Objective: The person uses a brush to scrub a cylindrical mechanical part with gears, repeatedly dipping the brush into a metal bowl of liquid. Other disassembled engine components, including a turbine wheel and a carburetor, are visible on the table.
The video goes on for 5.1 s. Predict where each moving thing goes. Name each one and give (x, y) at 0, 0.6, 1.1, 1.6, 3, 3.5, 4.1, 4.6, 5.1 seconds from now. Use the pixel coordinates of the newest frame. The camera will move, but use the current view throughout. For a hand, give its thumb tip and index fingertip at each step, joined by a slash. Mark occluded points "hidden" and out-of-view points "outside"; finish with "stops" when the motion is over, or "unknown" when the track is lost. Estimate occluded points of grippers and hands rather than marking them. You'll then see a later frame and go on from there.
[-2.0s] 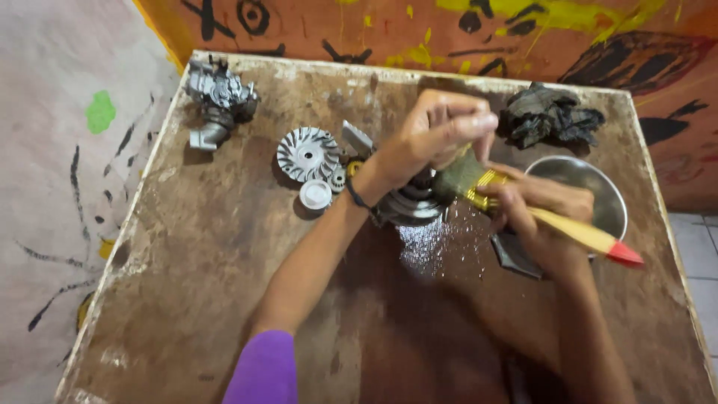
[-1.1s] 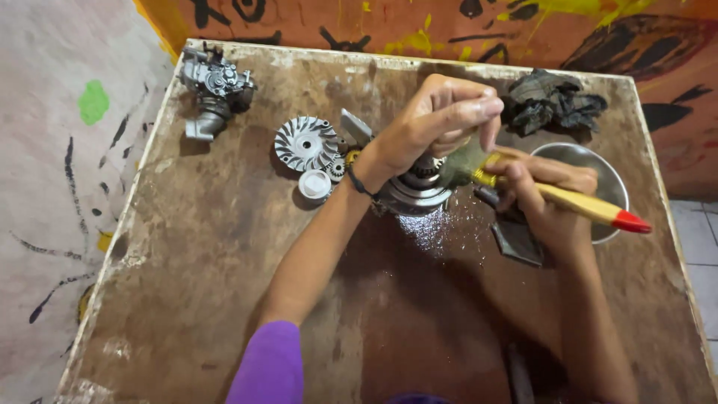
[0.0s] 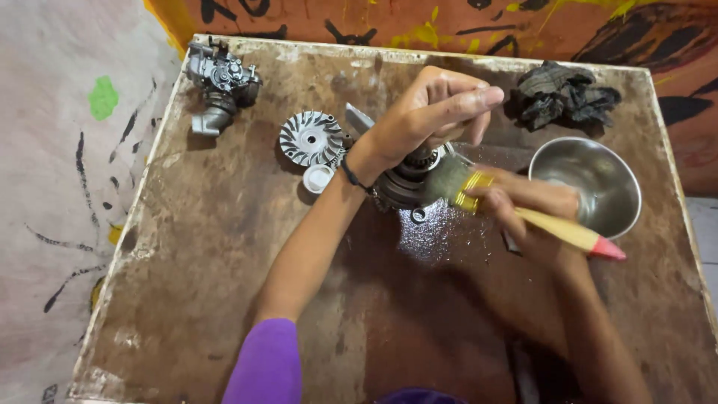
wooden paintbrush with red tip: (519, 212) (510, 217) (500, 209) (511, 196) (524, 202) (531, 198) (525, 206) (486, 269) (522, 209)
left hand: (486, 96)/(472, 141) (481, 100)/(468, 131) (472, 66)/(461, 111) (475, 76)/(462, 121) (493, 97)/(481, 140) (495, 114)/(479, 153) (478, 120)/(466, 154) (476, 129)/(470, 154) (474, 130)/(467, 160)
right hand: (491, 190)/(478, 184) (480, 196)/(469, 192) (483, 176)/(473, 173) (480, 181)/(469, 177) (501, 177)/(489, 171) (495, 182)/(482, 177) (493, 187)/(481, 178) (455, 236)/(448, 230) (489, 194)/(475, 190)

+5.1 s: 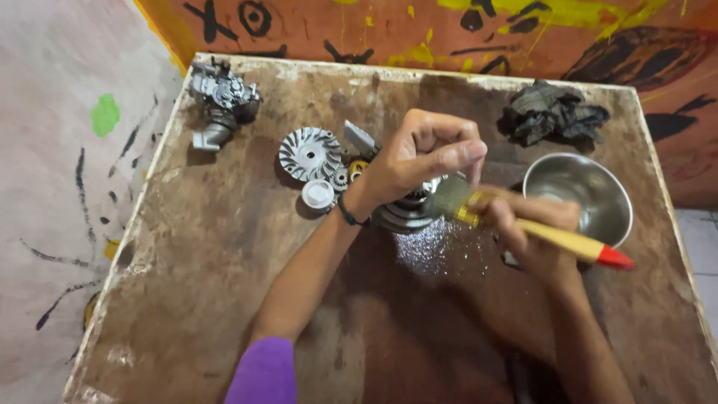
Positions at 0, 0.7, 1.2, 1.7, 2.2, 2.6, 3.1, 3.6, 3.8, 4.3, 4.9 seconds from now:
wooden paintbrush with red tip: (519, 224) (503, 248) (513, 226) (498, 234) (503, 206) (495, 235) (503, 203) (507, 207) (503, 223) (507, 211) (480, 222)
cylindrical metal crankshaft assembly with gear: (408, 203) (406, 200) (397, 175) (403, 187) (403, 189) (405, 182) (404, 188) stops
left hand: (474, 149)/(466, 176) (475, 143)/(470, 168) (492, 128)/(482, 123) (461, 102)/(454, 137) (457, 95)/(447, 136) (457, 93)/(448, 135) (457, 100)/(445, 143) (458, 103)/(444, 148) (458, 104)/(444, 152) (446, 107)/(484, 103) (449, 117)/(484, 125)
right hand: (487, 209)/(473, 205) (481, 208)/(470, 205) (480, 204)/(474, 199) (474, 204)/(468, 198) (470, 199)/(462, 193) (469, 209)/(464, 202) (469, 195)/(465, 189) (473, 193)/(463, 185) (476, 194)/(466, 189) (477, 190)/(461, 185) (454, 199)/(448, 191)

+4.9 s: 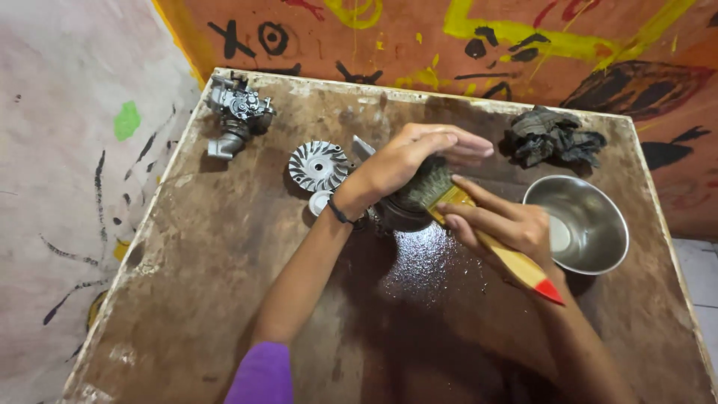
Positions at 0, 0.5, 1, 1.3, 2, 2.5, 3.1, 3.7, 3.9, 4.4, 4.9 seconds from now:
wooden paintbrush with red tip: (480, 233) (487, 227) (481, 239) (473, 228) (478, 241) (470, 240) (475, 233) (494, 196) (503, 199) (509, 182) (503, 180)
cylindrical metal crankshaft assembly with gear: (405, 202) (412, 202) (408, 200) (402, 191) (398, 198) (396, 195) (393, 192) (388, 190) (390, 196) (397, 194) (391, 190)
left hand: (450, 134)/(484, 142) (447, 137)/(476, 163) (422, 234)/(456, 174) (415, 228)/(441, 153) (413, 242)/(401, 152) (416, 227)/(412, 200) (412, 214)/(409, 198) (405, 220)/(408, 207) (405, 218)/(411, 205) (406, 223)/(413, 211) (405, 222)/(409, 206)
right hand: (455, 212)/(450, 203) (456, 213)/(451, 200) (459, 231)/(450, 217) (451, 214)/(446, 207) (459, 221)/(450, 215) (450, 223)/(443, 218) (452, 213)/(440, 198) (474, 187)/(455, 186) (485, 186)/(471, 192) (488, 179)/(469, 179) (476, 181)/(456, 182)

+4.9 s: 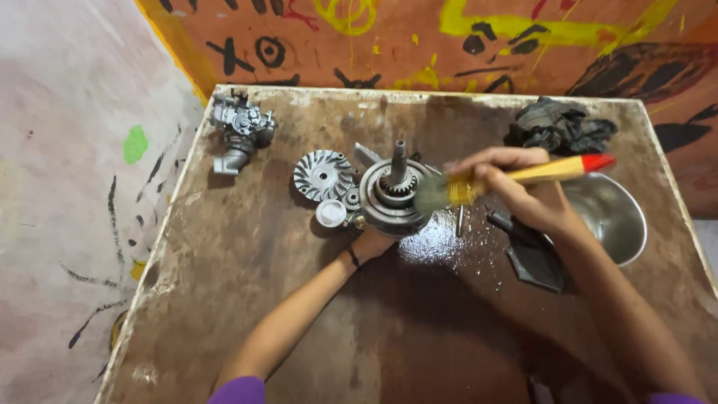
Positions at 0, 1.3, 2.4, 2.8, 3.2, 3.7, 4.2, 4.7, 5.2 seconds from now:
wooden paintbrush with red tip: (505, 180) (531, 211) (507, 255) (499, 236) (503, 228) (492, 221) (481, 233) (494, 217) (513, 220)
cylindrical metal crankshaft assembly with gear: (396, 195) (423, 190) (427, 194) (422, 196) (420, 195) (415, 193) (417, 190) (429, 193) (431, 190)
left hand: (412, 226)/(415, 210) (434, 224)/(438, 208) (437, 223)/(446, 205) (436, 223)/(444, 200) (436, 223)/(444, 206) (434, 221)/(437, 214) (440, 221)/(447, 200) (446, 220)/(453, 199) (445, 217)/(454, 200)
right hand: (477, 182)/(457, 184) (507, 194)/(493, 200) (483, 232)/(462, 201) (483, 225)/(458, 189) (487, 213)/(462, 178) (478, 203)/(449, 176) (474, 215)/(441, 179) (472, 204)/(451, 168) (488, 207)/(456, 176)

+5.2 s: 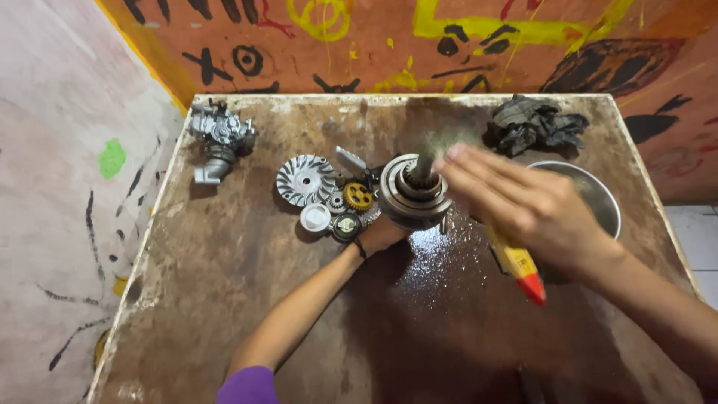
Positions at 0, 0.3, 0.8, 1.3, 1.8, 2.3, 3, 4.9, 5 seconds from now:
wooden paintbrush with red tip: (494, 219) (495, 217) (496, 199) (510, 198) (536, 159) (509, 131) (501, 123) (672, 203) (618, 232)
cylindrical metal crankshaft assembly with gear: (415, 191) (416, 192) (416, 190) (417, 191) (417, 196) (423, 199) (426, 204) (412, 198) (415, 195)
left hand: (431, 218)/(439, 200) (432, 216)/(439, 197) (430, 215)/(436, 195) (427, 220)/(433, 200) (427, 226)/(431, 205) (426, 228)/(432, 213) stops
right hand: (469, 206)/(435, 177) (465, 216)/(439, 179) (455, 203)/(436, 173) (461, 202)/(447, 173) (494, 156)/(479, 139) (482, 121)/(474, 136) (462, 127)/(471, 139) (667, 192)/(660, 190) (601, 215)/(599, 211)

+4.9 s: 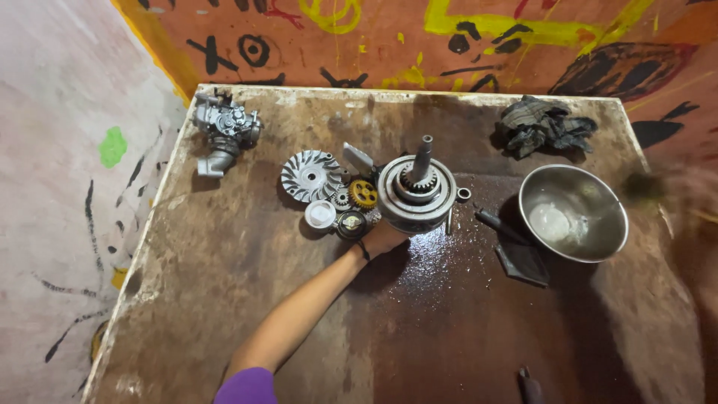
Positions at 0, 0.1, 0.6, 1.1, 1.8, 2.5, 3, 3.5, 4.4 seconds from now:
wooden paintbrush with red tip: (684, 202) (626, 231) (606, 157) (473, 111) (407, 106) (438, 101) (420, 101) (479, 135) (484, 123)
cylindrical metal crankshaft assembly with gear: (416, 192) (419, 189) (420, 195) (428, 201) (437, 208) (431, 201) (425, 200) (424, 198) (421, 197)
right hand: (679, 191)/(672, 189) (610, 213)/(607, 209) (598, 126)/(581, 126) (430, 133)/(435, 129) (388, 121)/(418, 131) (412, 105)/(420, 121) (399, 107)/(405, 115) (460, 142)/(488, 158) (454, 119)/(449, 134)

